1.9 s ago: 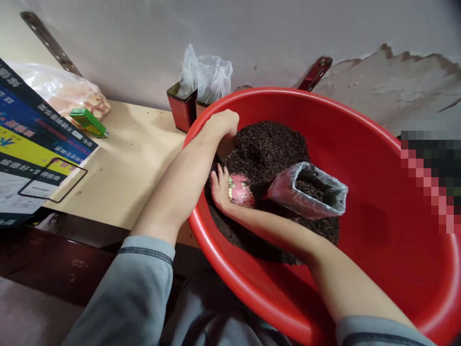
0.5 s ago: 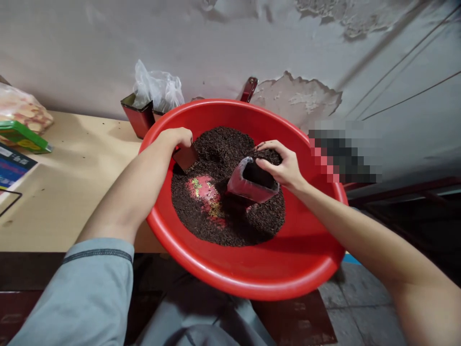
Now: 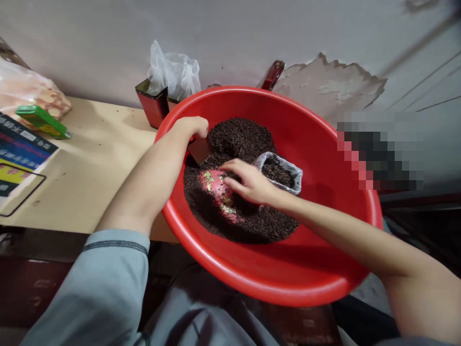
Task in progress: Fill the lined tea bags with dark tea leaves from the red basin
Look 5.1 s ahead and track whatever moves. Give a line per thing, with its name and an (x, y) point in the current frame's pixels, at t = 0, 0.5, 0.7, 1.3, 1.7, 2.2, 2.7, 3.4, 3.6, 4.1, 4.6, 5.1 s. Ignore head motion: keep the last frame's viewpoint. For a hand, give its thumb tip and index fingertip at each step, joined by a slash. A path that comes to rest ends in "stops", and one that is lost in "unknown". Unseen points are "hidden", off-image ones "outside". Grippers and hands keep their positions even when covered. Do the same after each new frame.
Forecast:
right hand: (223, 181)/(216, 173) (189, 201)/(188, 186) (183, 203)/(183, 193) (198, 182)/(198, 185) (272, 156)/(272, 154) (233, 203)/(223, 180) (194, 211)/(189, 195) (187, 205)/(192, 210) (220, 164)/(225, 174) (264, 168)/(263, 170) (259, 171)/(254, 173) (258, 168)/(254, 168)

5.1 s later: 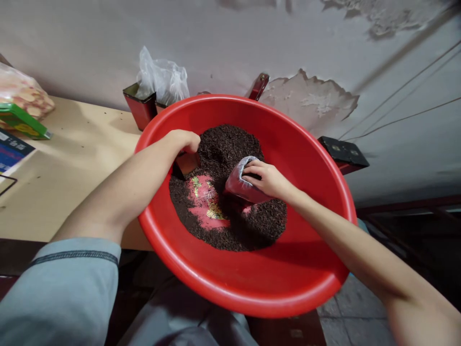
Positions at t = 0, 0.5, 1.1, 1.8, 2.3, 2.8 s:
red tea tin with plastic liner: (243, 183) (243, 183) (250, 181) (241, 182) (240, 181) (231, 195)
right hand: (244, 174)/(240, 174) (242, 178)/(238, 175) (258, 172)/(256, 155) (242, 190)/(249, 159) (240, 192)/(246, 163) (235, 209)/(232, 165)

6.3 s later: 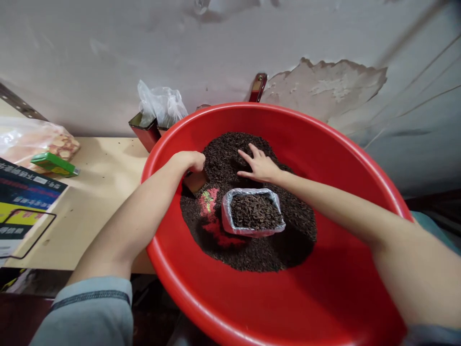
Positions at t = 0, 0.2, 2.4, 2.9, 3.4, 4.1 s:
red tea tin with plastic liner: (252, 213) (252, 213) (241, 208) (246, 213) (246, 214) (243, 215)
black and gold tin lid: (195, 181) (195, 179) (270, 283) stops
left hand: (193, 172)/(200, 171) (193, 172)/(200, 172) (252, 192)/(234, 184) (241, 211)/(237, 194) (237, 223)/(239, 194) (237, 241)/(237, 191)
right hand: (237, 173)/(238, 152) (233, 168)/(233, 160) (261, 191)/(255, 181) (278, 211)/(267, 185) (290, 233)/(269, 194) (250, 204)/(245, 199)

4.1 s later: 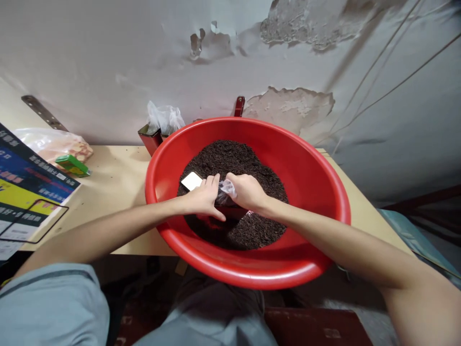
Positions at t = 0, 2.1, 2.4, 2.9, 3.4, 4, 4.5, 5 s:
red tea tin with plastic liner: (229, 204) (233, 207) (235, 208) (230, 208) (228, 207) (229, 213) (230, 220) (230, 213)
black and gold tin lid: (192, 181) (192, 181) (201, 184) (205, 170) (233, 155) (254, 191) (250, 192) (248, 198)
right hand: (231, 188)/(227, 186) (246, 213)/(236, 210) (248, 222)/(238, 208) (251, 214)/(238, 213) (252, 223)/(238, 207) (262, 231)/(247, 216) (237, 219)/(237, 181) (237, 213)/(237, 181)

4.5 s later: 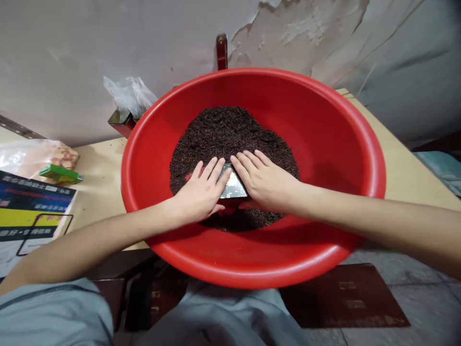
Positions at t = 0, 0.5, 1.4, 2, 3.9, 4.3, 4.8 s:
red tea tin with plastic liner: (232, 200) (232, 197) (262, 157) hidden hidden hidden (362, 93)
black and gold tin lid: (232, 183) (233, 186) hidden hidden hidden hidden (373, 78)
red tea tin with plastic liner: (141, 104) (141, 104) (141, 104) (141, 104) (131, 144) (22, 113) (225, 179)
red tea tin with plastic liner: (122, 123) (122, 123) (122, 123) (122, 123) (115, 159) (120, 194) (112, 209)
left hand: (222, 207)/(235, 172) (227, 200)/(231, 164) (325, 150)/(346, 44) (290, 241)/(349, 215) (118, 157)/(104, 157) (118, 197)/(104, 199) (99, 197)/(88, 179)
right hand: (234, 204)/(227, 160) (234, 197)/(227, 160) (254, 175)/(284, 113) (415, 60)/outside (121, 139)/(121, 139) (35, 117)/(29, 120) (245, 172)/(237, 182)

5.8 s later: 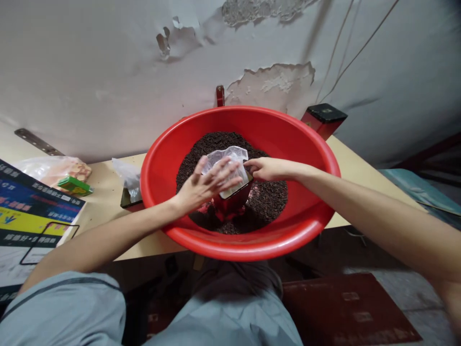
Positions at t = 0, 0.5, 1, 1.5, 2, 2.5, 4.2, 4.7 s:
red tea tin with plastic liner: (232, 190) (225, 200) (224, 202) (227, 198) (223, 190) (224, 190) (220, 195) (220, 192)
left hand: (213, 185)/(244, 178) (206, 160)/(197, 171) (205, 177)/(208, 177) (213, 208)/(220, 176) (200, 190)/(207, 176) (201, 192)/(212, 182) (207, 210)/(208, 201) (213, 177)/(211, 176)
right hand: (253, 178)/(240, 168) (239, 162)/(238, 167) (244, 177)/(253, 179) (246, 201)/(239, 181) (251, 186)/(244, 179) (248, 193)/(233, 180) (236, 213)/(232, 185) (228, 190)/(232, 178)

